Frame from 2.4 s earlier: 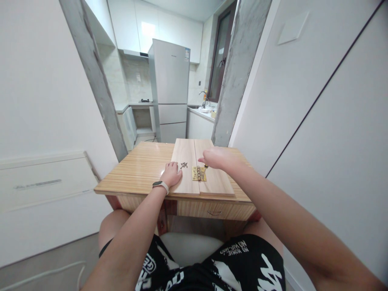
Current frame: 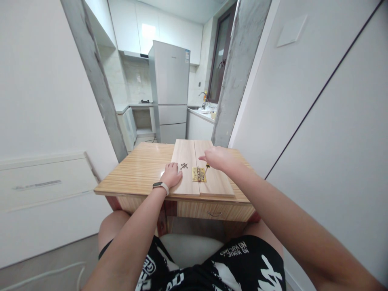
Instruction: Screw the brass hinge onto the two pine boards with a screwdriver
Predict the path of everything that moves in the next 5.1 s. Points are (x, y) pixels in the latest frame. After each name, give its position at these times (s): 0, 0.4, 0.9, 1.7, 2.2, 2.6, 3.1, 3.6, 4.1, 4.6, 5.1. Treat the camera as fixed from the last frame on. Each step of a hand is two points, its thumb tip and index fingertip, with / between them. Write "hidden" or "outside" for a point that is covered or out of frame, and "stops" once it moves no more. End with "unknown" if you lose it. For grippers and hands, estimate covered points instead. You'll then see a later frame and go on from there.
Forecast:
yellow and black screwdriver: (207, 167) (205, 164) (204, 164) (207, 165) (215, 157) (213, 170) (212, 170) (212, 170) (212, 172) (212, 176) (150, 173)
small dark screw: (204, 177) (203, 177) (203, 177) (204, 177) (204, 177) (206, 175) (206, 173) (181, 162) (181, 167) stops
left hand: (180, 171)/(179, 165) (180, 171)/(179, 165) (181, 171)/(179, 165) (180, 171)/(179, 165) (184, 170)/(184, 166) (204, 177)/(210, 178) (206, 174)/(205, 176) (179, 162)/(179, 164) (180, 168)/(180, 169) (185, 183)/(186, 179) (187, 187)/(190, 183)
right hand: (198, 164)/(206, 160) (203, 165)/(202, 162) (204, 162)/(199, 159) (210, 164)/(205, 164) (217, 156)/(218, 154) (216, 173)/(218, 174) (216, 174)/(216, 175) (217, 174)/(216, 175) (216, 174)/(216, 174) (215, 172)/(217, 178) (221, 176)/(219, 173)

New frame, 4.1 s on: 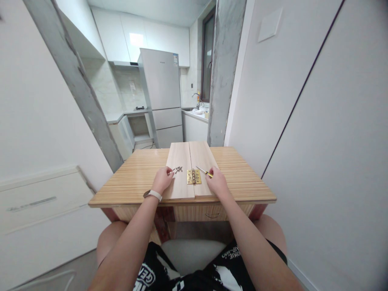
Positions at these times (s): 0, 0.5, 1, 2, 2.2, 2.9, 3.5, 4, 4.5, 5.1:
yellow and black screwdriver: (206, 173) (205, 177) (142, 180) stops
pine board: (179, 167) (179, 167) (179, 167) (141, 171) (137, 171) (124, 170) (125, 171) (125, 171) (125, 171) (133, 172)
pine board: (203, 167) (203, 167) (202, 166) (165, 169) (159, 168) (148, 167) (148, 168) (148, 168) (148, 168) (156, 169)
left hand: (173, 173)/(173, 173) (178, 187)/(179, 183) (179, 191)/(183, 187) (134, 196)/(136, 195) unknown
right hand: (209, 175)/(209, 175) (208, 173)/(211, 178) (215, 176)/(213, 173) (175, 182)/(175, 178) (168, 182)/(168, 178) (154, 182)/(156, 178) (147, 188)/(149, 181) (149, 182)/(153, 176) (151, 182)/(155, 174) (163, 182)/(165, 174)

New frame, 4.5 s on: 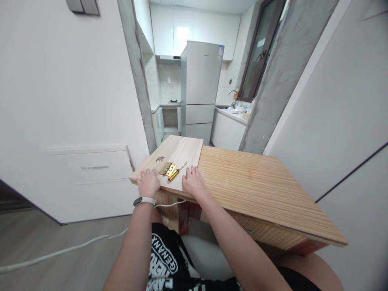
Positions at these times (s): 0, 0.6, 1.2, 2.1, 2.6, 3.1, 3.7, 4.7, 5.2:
yellow and black screwdriver: (176, 172) (176, 172) (176, 172) (176, 172) (176, 172) (176, 172) (176, 172) (176, 172) (246, 187)
brass hinge: (167, 169) (167, 169) (167, 169) (167, 169) (167, 169) (167, 169) (167, 169) (167, 169) (230, 187)
pine board: (159, 158) (167, 162) (181, 164) (199, 167) (215, 170) (223, 173) (224, 173) (221, 169) (221, 169)
pine board: (184, 162) (192, 165) (196, 165) (220, 171) (237, 175) (240, 177) (244, 179) stops
left hand: (154, 179)/(156, 172) (166, 183)/(169, 176) unknown
right hand: (184, 176)/(188, 168) (195, 179)/(197, 171) (197, 179)/(200, 172) (224, 187)/(224, 179) (243, 193)/(243, 184) unknown

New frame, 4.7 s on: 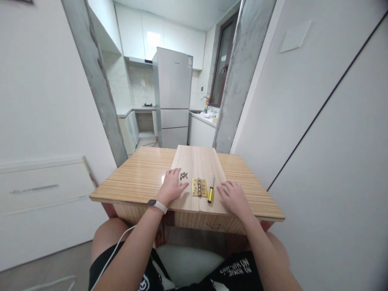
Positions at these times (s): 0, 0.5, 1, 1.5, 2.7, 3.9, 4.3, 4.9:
yellow and black screwdriver: (211, 192) (214, 185) (214, 181) stops
brass hinge: (199, 188) (202, 188) (195, 188) (195, 189) (191, 188) (203, 199) hidden (198, 190)
left hand: (187, 183)/(183, 169) (203, 201)/(202, 174) (203, 201)/(207, 174) (194, 185)/(193, 177) (199, 179)/(197, 176) (198, 186)/(202, 188) (199, 183)/(205, 185) (198, 182)/(194, 183)
right hand: (219, 187)/(220, 186) (217, 190)/(217, 190) (207, 189)/(208, 189) (205, 187)/(205, 191) (208, 181)/(208, 182) (222, 185)/(215, 180) (222, 181)/(216, 178) (205, 186)/(207, 191)

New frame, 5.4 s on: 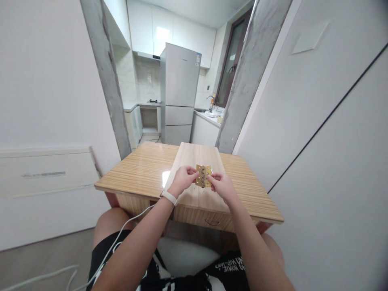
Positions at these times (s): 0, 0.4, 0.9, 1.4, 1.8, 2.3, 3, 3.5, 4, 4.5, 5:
brass hinge: (203, 176) (200, 183) stops
left hand: (202, 174)/(197, 174) (197, 181)/(196, 178) (196, 186)/(198, 179) (194, 186)/(198, 187) (196, 188)/(200, 190) (196, 190)/(200, 192) (195, 190)/(198, 194) (196, 190)/(198, 194) (196, 190)/(198, 193) (194, 190)/(198, 192) (192, 190)/(198, 185)
right hand: (204, 175)/(209, 179) (204, 183)/(205, 186) (204, 188)/(204, 185) (203, 189)/(202, 190) (204, 191)/(201, 192) (205, 192)/(202, 194) (205, 193)/(201, 196) (204, 193)/(200, 197) (204, 192)/(199, 192) stops

